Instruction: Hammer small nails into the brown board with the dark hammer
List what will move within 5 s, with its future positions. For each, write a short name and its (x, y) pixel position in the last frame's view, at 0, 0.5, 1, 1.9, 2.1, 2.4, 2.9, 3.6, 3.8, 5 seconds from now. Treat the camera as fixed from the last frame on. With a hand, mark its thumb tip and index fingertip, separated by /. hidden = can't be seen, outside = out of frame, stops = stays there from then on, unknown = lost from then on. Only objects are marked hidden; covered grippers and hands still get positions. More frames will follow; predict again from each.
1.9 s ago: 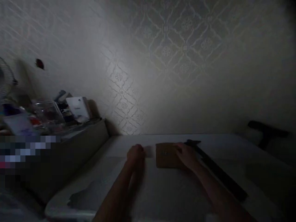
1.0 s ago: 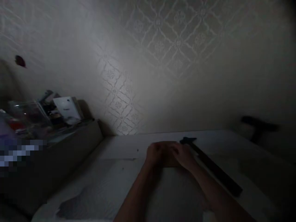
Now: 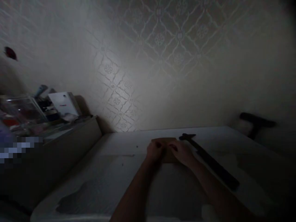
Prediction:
dark hammer: (206, 157) (207, 155) (201, 148) (192, 146) (192, 147) (193, 147) stops
left hand: (163, 147)/(165, 147) (164, 148)/(164, 147) (163, 152)/(163, 145) (163, 154)/(163, 144) (163, 154)/(163, 144) (163, 153)/(163, 144) (162, 158)/(155, 145) stops
right hand: (172, 148)/(166, 146) (195, 145)/(197, 140) (187, 141)/(184, 136) (181, 147)/(174, 140) stops

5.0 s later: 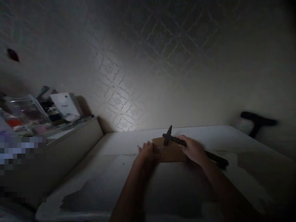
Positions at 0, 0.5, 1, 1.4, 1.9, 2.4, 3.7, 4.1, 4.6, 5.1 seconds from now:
dark hammer: (194, 148) (193, 148) (196, 148) (196, 150) (196, 149) (196, 149) (209, 156) stops
right hand: (181, 146)/(176, 140) (181, 146)/(176, 140) (182, 145)/(178, 139) (182, 145)/(178, 139) (182, 145)/(178, 139) (181, 145)/(177, 139) (196, 145)/(194, 143) (196, 146)/(194, 144) (172, 143)/(168, 142) (168, 144)/(166, 145)

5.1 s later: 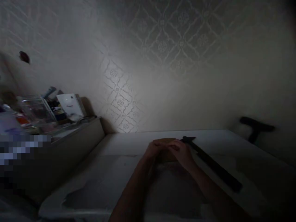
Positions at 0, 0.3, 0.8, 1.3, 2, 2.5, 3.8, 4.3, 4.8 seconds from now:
left hand: (168, 145)/(168, 147) (160, 143)/(159, 143) (158, 145)/(159, 144) (159, 145)/(159, 144) (159, 146)/(160, 145) (158, 146)/(160, 145) (168, 162)/(162, 147) (168, 161)/(163, 147) (170, 158)/(166, 147)

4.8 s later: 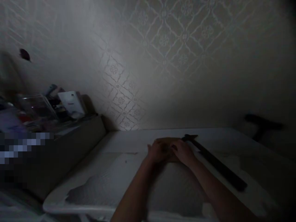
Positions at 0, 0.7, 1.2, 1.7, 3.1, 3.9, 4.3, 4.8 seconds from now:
dark hammer: (212, 159) (212, 159) (211, 158) (207, 150) (200, 147) stops
left hand: (171, 156)/(167, 145) (170, 150)/(169, 148) (170, 150)/(169, 149) unknown
right hand: (173, 147)/(170, 148) (174, 148)/(169, 149) (197, 145)/(198, 140) (191, 141)/(189, 136) (186, 145)/(180, 139) stops

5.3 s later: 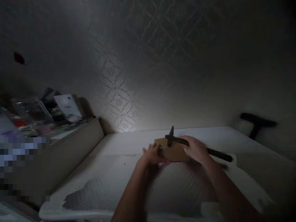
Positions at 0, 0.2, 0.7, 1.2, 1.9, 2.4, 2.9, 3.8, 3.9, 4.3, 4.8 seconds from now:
dark hammer: (198, 147) (198, 147) (198, 147) (193, 146) (192, 147) (191, 148) (194, 147) (197, 147) (196, 147) (225, 154) hidden
brown board: (172, 150) (172, 150) (172, 150) (172, 150) (172, 150) (172, 150) (173, 150) (172, 150) (172, 150) (176, 151) (210, 154)
left hand: (170, 165)/(160, 144) (170, 165)/(160, 144) (170, 165)/(160, 144) (170, 165)/(160, 144) (170, 166)/(161, 144) (171, 166)/(162, 144) (170, 165)/(161, 144) (170, 165)/(161, 144) (170, 165)/(161, 144) (178, 166)/(165, 144) (222, 167)/(196, 145)
right hand: (184, 145)/(178, 139) (184, 145)/(178, 139) (185, 145)/(178, 139) (182, 145)/(175, 139) (181, 145)/(173, 140) (180, 145)/(173, 140) (182, 145)/(175, 139) (184, 145)/(177, 139) (183, 144)/(177, 138) (206, 141)/(204, 139) unknown

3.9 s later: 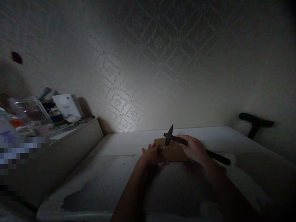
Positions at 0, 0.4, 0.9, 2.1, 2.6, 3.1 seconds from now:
dark hammer: (196, 147) (224, 153) hidden (248, 145) stops
brown board: (171, 150) (176, 151) (209, 153) (226, 150) stops
left hand: (169, 165)/(160, 144) (177, 166)/(165, 144) (221, 167)/(195, 145) (188, 156)/(175, 143) (149, 164)/(144, 157) (150, 166)/(146, 158)
right hand: (182, 144)/(177, 138) (205, 141)/(203, 138) unknown

